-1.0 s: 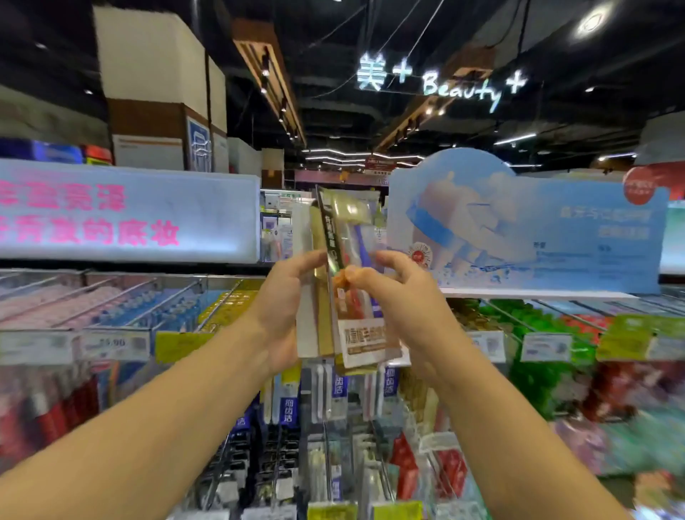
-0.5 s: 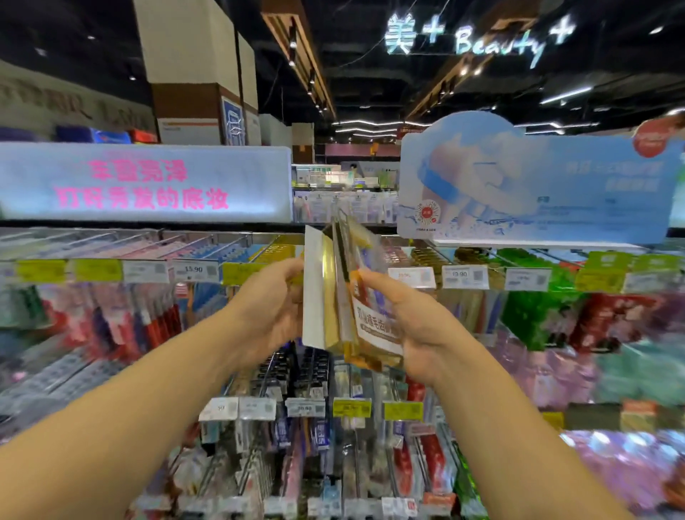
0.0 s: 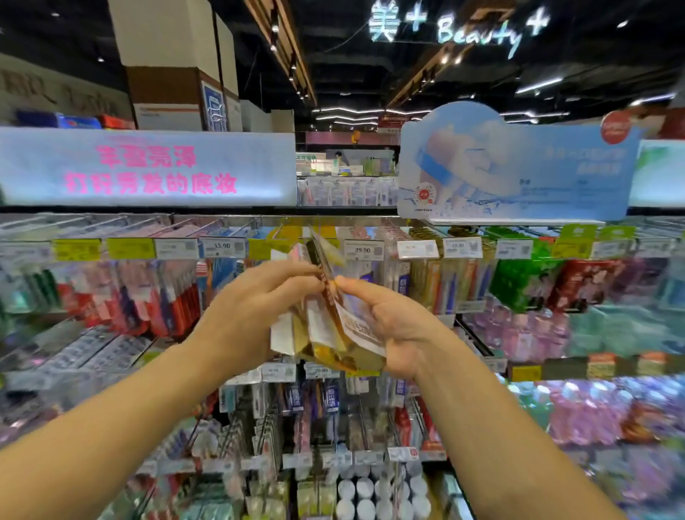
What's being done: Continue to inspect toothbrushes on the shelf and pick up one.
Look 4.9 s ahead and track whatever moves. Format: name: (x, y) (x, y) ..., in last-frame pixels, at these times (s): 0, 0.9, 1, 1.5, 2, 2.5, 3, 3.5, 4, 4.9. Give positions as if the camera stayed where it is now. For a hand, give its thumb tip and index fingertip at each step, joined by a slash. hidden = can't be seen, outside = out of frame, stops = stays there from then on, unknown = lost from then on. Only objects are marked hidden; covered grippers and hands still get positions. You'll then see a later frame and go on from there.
gold toothbrush pack: (351, 303) (238, 413) (245, 424) (370, 401) (512, 398) (560, 386) (533, 357) (492, 341) (495, 329) (510, 290)
gold toothbrush pack bundle: (296, 308) (151, 447) (161, 445) (301, 403) (443, 389) (501, 382) (479, 355) (454, 339) (453, 329) (489, 311)
left hand: (296, 331)/(317, 288) (165, 450)/(162, 416) (177, 442)/(181, 412) (350, 429)/(333, 377) (502, 416)/(465, 374) (563, 403)/(511, 361) (523, 372)/(491, 341) (489, 349)/(454, 326) (477, 332)/(447, 316) (518, 320)/(489, 307)
right hand: (333, 284)/(319, 298) (219, 419)/(254, 384) (224, 430)/(263, 388) (359, 404)/(384, 374) (518, 389)/(508, 354) (581, 385)/(560, 370) (533, 306)/(524, 309) (491, 289)/(484, 291) (498, 284)/(490, 283) (508, 262)/(505, 256)

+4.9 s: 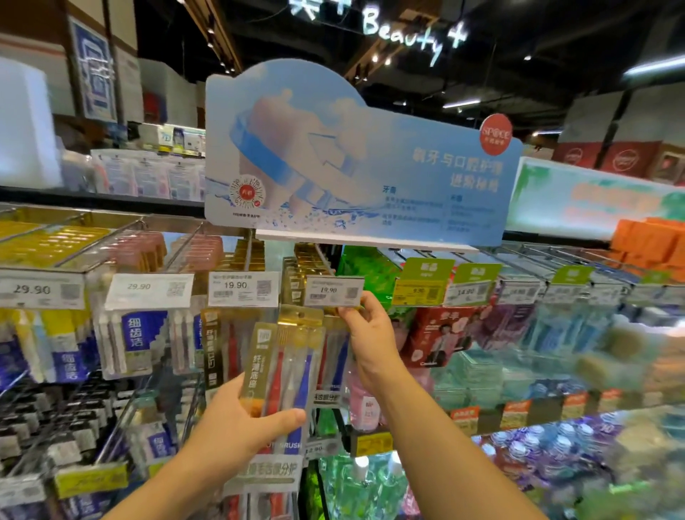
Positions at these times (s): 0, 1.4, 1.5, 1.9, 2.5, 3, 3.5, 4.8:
gold toothbrush pack: (336, 348) (326, 337) (322, 338) (317, 339) (319, 339) (319, 338) (322, 332) hidden
gold toothbrush pack bundle: (278, 397) (272, 403) (266, 406) (251, 417) (252, 418) (260, 415) (273, 410) (320, 351)
left hand: (312, 421)/(291, 383) (295, 424)/(279, 390) (289, 426)/(275, 391) (276, 432)/(266, 402) (277, 434)/(264, 406) (280, 423)/(273, 406) (282, 395)/(274, 376) (312, 366)/(318, 353)
right hand: (339, 306)/(337, 296) (332, 292)/(328, 282) (332, 292)/(327, 281) (330, 294)/(327, 282) (329, 297)/(329, 282) (332, 292)/(328, 284) (346, 288)/(338, 293) (331, 303)/(333, 292)

